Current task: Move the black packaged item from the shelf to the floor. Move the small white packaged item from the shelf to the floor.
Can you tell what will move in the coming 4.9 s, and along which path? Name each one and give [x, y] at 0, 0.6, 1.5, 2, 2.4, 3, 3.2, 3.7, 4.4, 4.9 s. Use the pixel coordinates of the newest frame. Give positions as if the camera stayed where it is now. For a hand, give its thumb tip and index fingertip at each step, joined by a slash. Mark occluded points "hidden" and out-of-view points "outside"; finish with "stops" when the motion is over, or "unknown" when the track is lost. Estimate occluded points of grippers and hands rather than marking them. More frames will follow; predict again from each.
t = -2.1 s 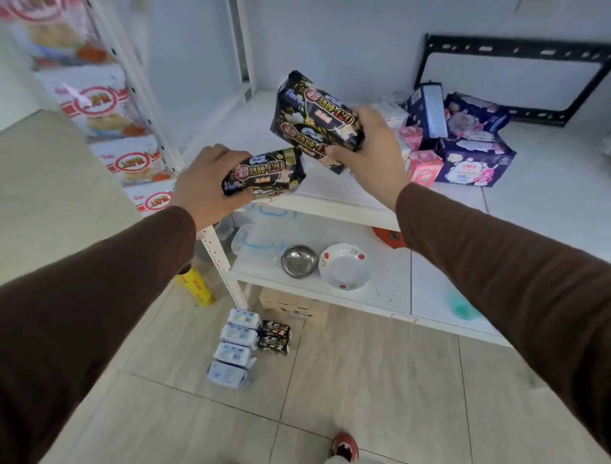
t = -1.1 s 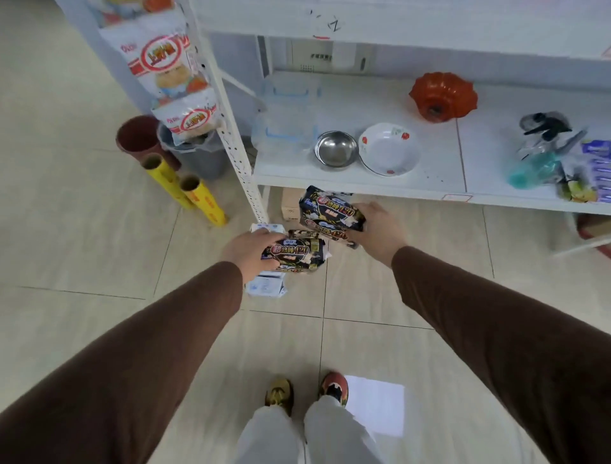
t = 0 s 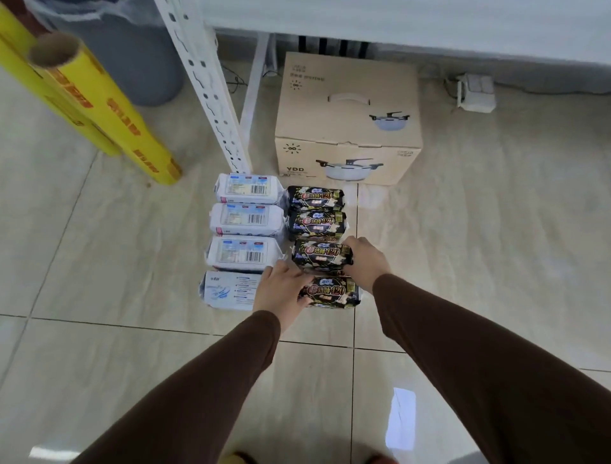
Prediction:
black sanitary pad pack: [329, 292] [317, 277] stops
left hand: [310, 295]/[312, 276] [297, 292]/[295, 263] [288, 269]/[290, 229] unknown
right hand: [349, 267]/[342, 247] [337, 256]/[351, 239] [387, 267]/[399, 235] unknown

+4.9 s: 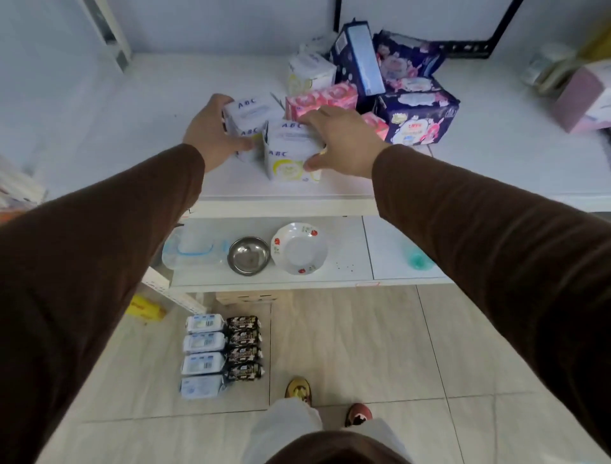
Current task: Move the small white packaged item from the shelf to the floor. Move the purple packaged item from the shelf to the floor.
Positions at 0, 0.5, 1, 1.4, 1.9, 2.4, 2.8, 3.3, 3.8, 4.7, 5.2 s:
small white ABC pack: [252, 122] [237, 169] [178, 249] [145, 340] [210, 372] [259, 369] [277, 350] [278, 338] [273, 337] stops
small white ABC pack: [292, 150] [306, 199] [246, 300] [202, 381] [261, 381] [294, 351] [284, 327] [271, 321] stops
left hand: [257, 145]/[236, 112] [255, 202]/[222, 168] [187, 295]/[148, 266] [139, 388]/[106, 360] [209, 401]/[190, 377] [256, 389]/[249, 371] [271, 361]/[267, 344] [272, 346]/[270, 333] [268, 346]/[263, 329] [258, 347]/[252, 330] [246, 347]/[240, 325]
right hand: [307, 167]/[308, 122] [320, 225]/[324, 175] [257, 334]/[263, 277] [207, 412]/[216, 364] [265, 400]/[271, 367] [300, 363]/[301, 340] [290, 336]/[290, 319] [278, 327]/[274, 313] [279, 323]/[273, 310] [282, 333]/[279, 320] [280, 339]/[274, 321]

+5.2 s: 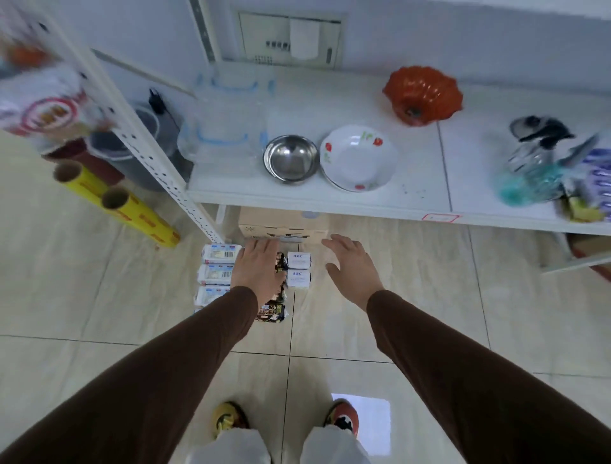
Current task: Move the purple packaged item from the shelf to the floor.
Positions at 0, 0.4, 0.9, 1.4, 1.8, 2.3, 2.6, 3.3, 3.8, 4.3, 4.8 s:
left hand: [284, 268]/[278, 239] [366, 162]/[351, 85] outside outside outside outside outside outside outside outside outside
right hand: [332, 263]/[325, 239] [446, 157]/[438, 88] outside outside outside outside outside outside outside outside outside

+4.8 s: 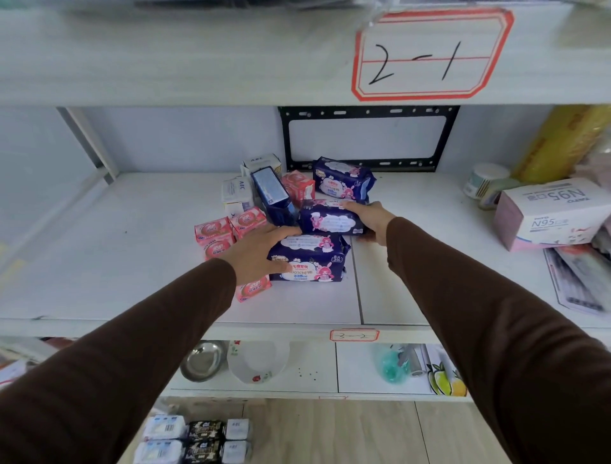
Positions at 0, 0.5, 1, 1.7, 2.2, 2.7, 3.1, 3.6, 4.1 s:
purple sanitary pad pack: [307, 257] [307, 257] [307, 258] [305, 258] [295, 272] [300, 270] [299, 285] [150, 419] outside
purple sanitary pad pack: [332, 218] [337, 210] [332, 220] [333, 221] [349, 227] [356, 234] [340, 239] [246, 346] [203, 461]
left hand: [289, 263]/[299, 230] [290, 264]/[297, 229] [289, 266]/[296, 230] [286, 270]/[281, 234] [272, 280]/[274, 246] [280, 282]/[277, 246] [277, 296]/[276, 255] [124, 427]/[142, 371] outside
right hand: [340, 203]/[358, 209] [356, 187]/[357, 206] [351, 230]/[349, 218] [348, 218]/[335, 203] [329, 229]/[345, 241] [354, 234]/[378, 231] [349, 244]/[365, 232] [254, 384]/[275, 331] outside/[227, 448]

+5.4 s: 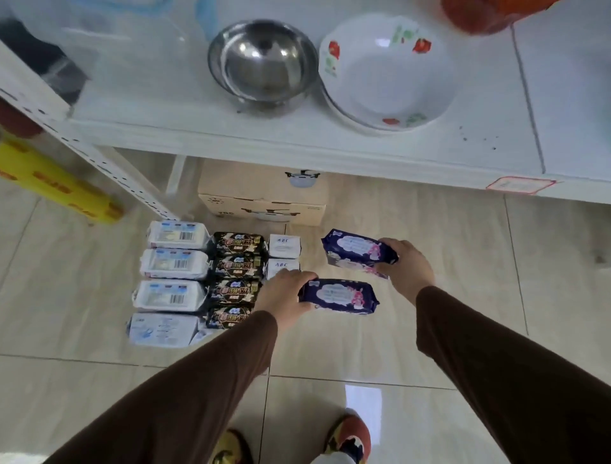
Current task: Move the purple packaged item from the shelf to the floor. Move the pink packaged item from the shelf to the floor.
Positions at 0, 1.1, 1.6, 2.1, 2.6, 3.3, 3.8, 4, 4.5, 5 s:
purple sanitary pad pack: [338, 296] [328, 269] [332, 271] stops
purple sanitary pad pack: [359, 252] [326, 246] stops
left hand: [314, 300]/[315, 274] [310, 273]/[309, 253] [305, 281]/[303, 258] [397, 228]/[380, 155] unknown
right hand: [377, 264]/[379, 242] [351, 249]/[339, 236] [361, 274]/[360, 248] [556, 250]/[505, 166] unknown

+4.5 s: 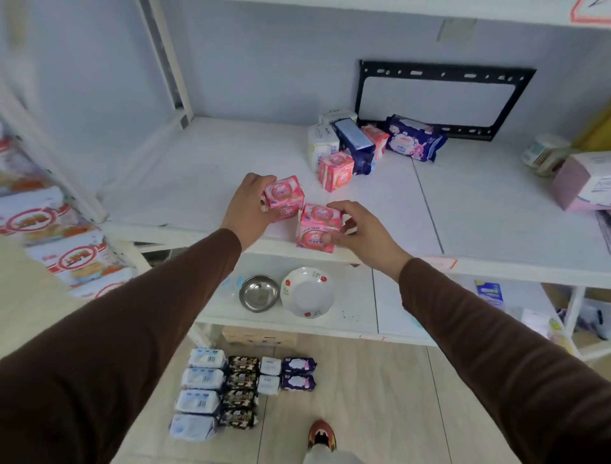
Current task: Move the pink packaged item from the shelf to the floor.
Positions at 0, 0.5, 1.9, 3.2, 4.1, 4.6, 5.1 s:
small pink pack: [284, 196] [234, 331] [329, 388] [330, 382] stops
small pink pack: [319, 228] [291, 360] [337, 372] [328, 369] stops
left hand: [284, 214]/[275, 184] [232, 351]/[229, 319] [325, 393]/[325, 380] [322, 385]/[317, 372] [315, 389]/[308, 374] [318, 349]/[312, 324] [324, 259]/[317, 233]
right hand: [323, 235]/[328, 210] [300, 363]/[308, 336] [337, 377]/[341, 368] [328, 367]/[328, 361] [337, 385]/[338, 369] [338, 342]/[335, 319] [353, 253]/[350, 228]

